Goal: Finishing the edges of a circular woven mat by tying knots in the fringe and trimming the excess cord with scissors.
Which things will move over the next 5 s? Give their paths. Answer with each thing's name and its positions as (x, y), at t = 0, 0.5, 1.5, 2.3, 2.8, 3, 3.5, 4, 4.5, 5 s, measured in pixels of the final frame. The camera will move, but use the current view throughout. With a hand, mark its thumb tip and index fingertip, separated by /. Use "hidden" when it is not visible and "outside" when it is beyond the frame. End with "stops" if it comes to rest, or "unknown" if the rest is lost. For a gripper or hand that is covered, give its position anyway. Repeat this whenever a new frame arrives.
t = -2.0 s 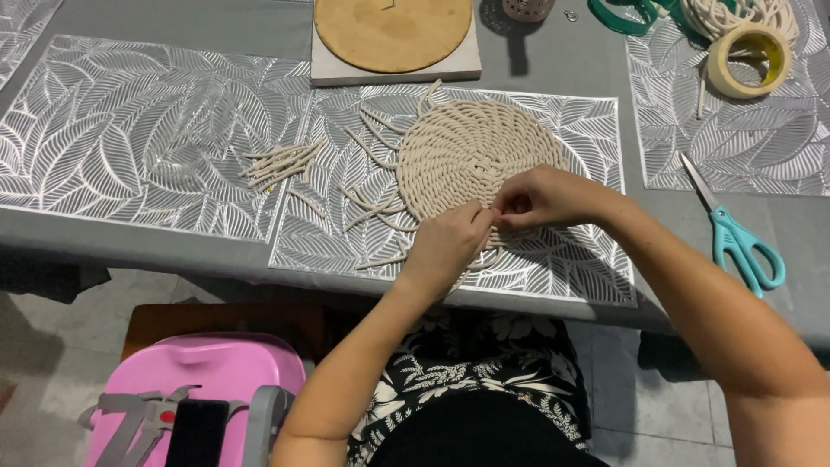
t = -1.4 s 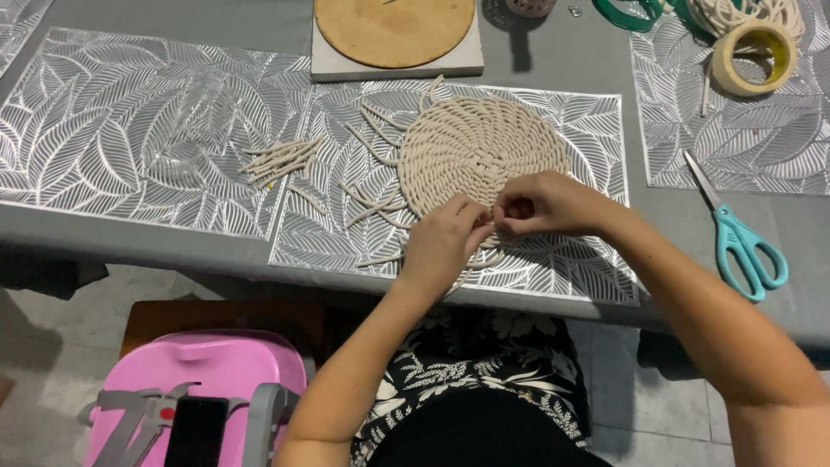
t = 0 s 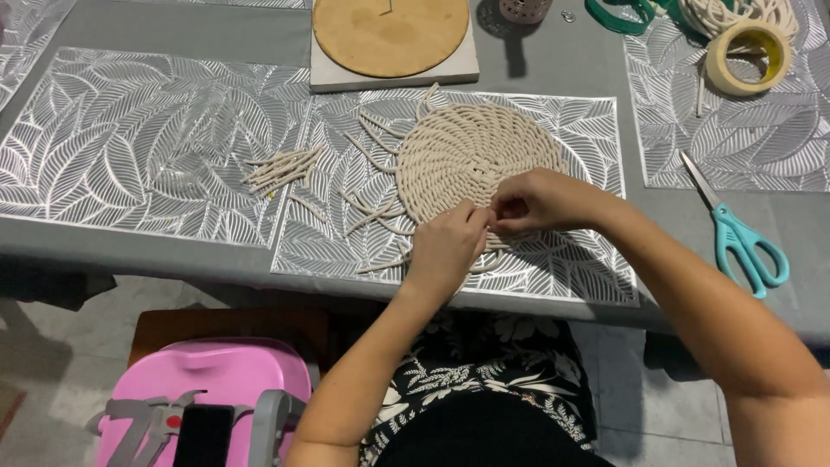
teal-handled scissors: (733, 231) (733, 231) (728, 229) (647, 365) (534, 320) (532, 317) (753, 234) (740, 245) stops
left hand: (483, 230)/(481, 224) (472, 242)/(475, 239) (495, 279)/(481, 252) (492, 310)/(498, 311) (495, 303)/(505, 308) (491, 300)/(504, 310) (369, 192)/(368, 179) (470, 250)/(468, 243) (474, 245)/(467, 236) (473, 253)/(467, 239)
right hand: (497, 230)/(496, 224) (493, 231)/(497, 219) (735, 246)/(739, 228) (632, 382)/(612, 348) (528, 327)/(522, 342) (528, 326)/(553, 339) (759, 260)/(761, 224) (503, 267)/(499, 269) (487, 251)/(491, 246) (478, 255)/(491, 248)

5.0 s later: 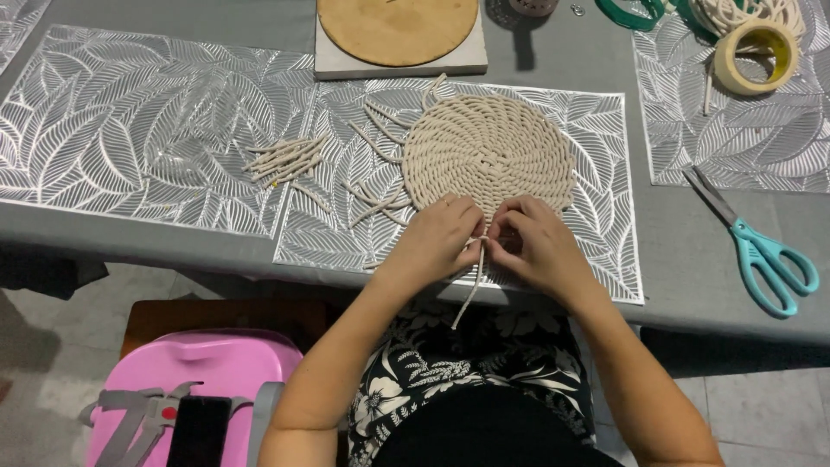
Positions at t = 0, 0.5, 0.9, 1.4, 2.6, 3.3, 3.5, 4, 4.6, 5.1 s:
left hand: (479, 244)/(474, 229) (475, 242)/(475, 229) (484, 245)/(477, 235) (489, 233)/(488, 225) (476, 223)/(481, 223) (485, 230)/(481, 219) (478, 234)/(475, 225) (475, 231)/(472, 218) (473, 222)/(479, 218) (481, 225)/(478, 215)
right hand: (485, 246)/(499, 239) (484, 242)/(489, 234) (505, 244)/(509, 235) (498, 239)/(502, 230) (491, 233)/(494, 226) (489, 235)/(493, 228) (487, 228)/(493, 222) (488, 232)/(497, 223) (488, 232)/(492, 218) (493, 226)/(499, 219)

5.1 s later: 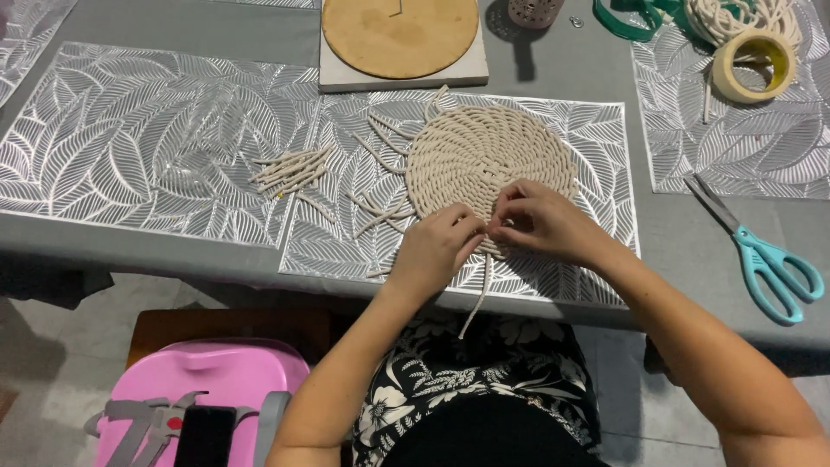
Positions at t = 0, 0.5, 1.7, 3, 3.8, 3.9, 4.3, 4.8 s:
teal-handled scissors: (755, 249) (755, 249) (755, 249) (755, 249) (755, 249) (755, 249) (755, 249) (728, 254)
left hand: (483, 238)/(480, 229) (477, 243)/(472, 235) (475, 228)/(478, 226) (476, 242)/(472, 238) (479, 241)/(484, 229) (491, 278)/(491, 220) (504, 312)/(472, 289) (471, 304)/(460, 289)
right hand: (495, 239)/(501, 232) (487, 241)/(489, 230) (487, 236)/(488, 225) (482, 239)/(487, 229) (520, 236)/(522, 224) (562, 234)/(565, 220) (787, 294)/(778, 264) (710, 281)/(725, 245)

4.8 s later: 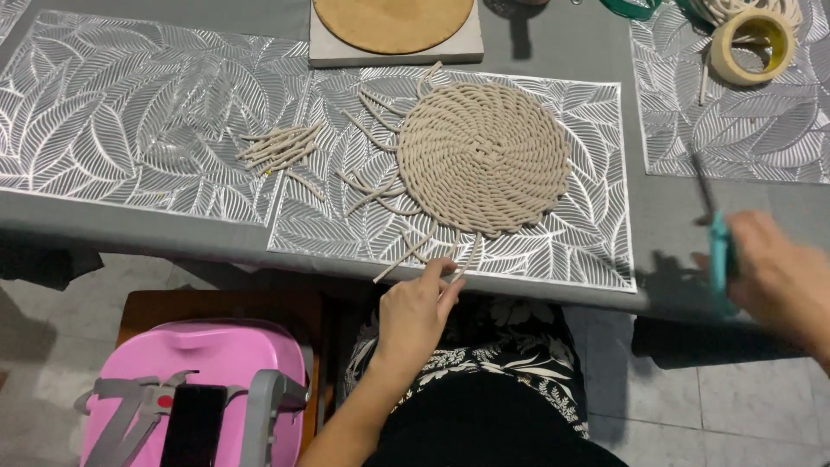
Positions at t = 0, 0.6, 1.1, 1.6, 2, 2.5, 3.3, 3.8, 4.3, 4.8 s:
teal-handled scissors: (717, 236) (545, 317) (511, 294) (733, 212) (740, 226) stops
left hand: (460, 284)/(450, 270) (475, 280)/(480, 284) (473, 276)/(480, 283) (344, 158)/(341, 125) (436, 204)/(450, 192) (486, 240)/(479, 232) (486, 248)/(471, 235) (480, 236)/(477, 225) (476, 228)/(482, 223) (483, 240)/(475, 228)
right hand: (699, 264)/(715, 229) (544, 332)/(558, 351) (505, 302)/(538, 316) (725, 242)/(740, 209) (534, 257)/(521, 251) (509, 249)/(509, 241) (493, 250)/(503, 238) (489, 236)/(489, 231) (491, 236)/(496, 226) (495, 237)/(499, 220)

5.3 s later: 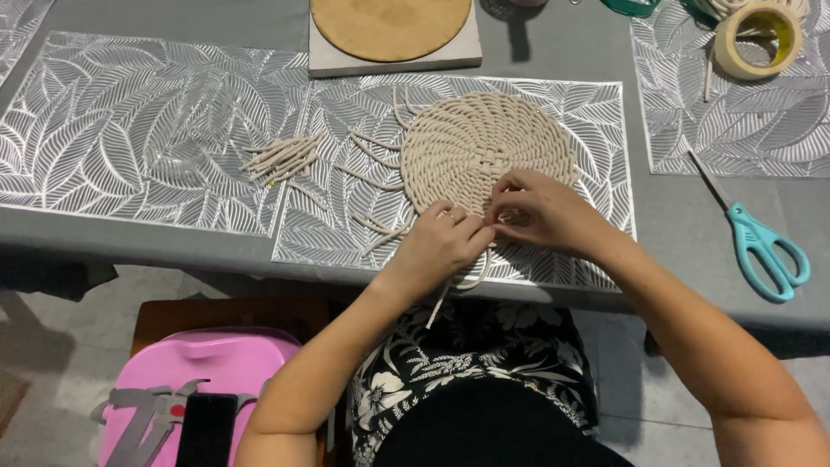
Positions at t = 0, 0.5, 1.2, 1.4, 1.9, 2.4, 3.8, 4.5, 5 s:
left hand: (486, 234)/(485, 232) (475, 245)/(476, 234) (479, 239)/(481, 227) (487, 243)/(478, 231) (491, 233)/(494, 225) (491, 254)/(488, 227) (485, 237)/(477, 228) (475, 235)/(470, 228) (478, 231)/(475, 221)

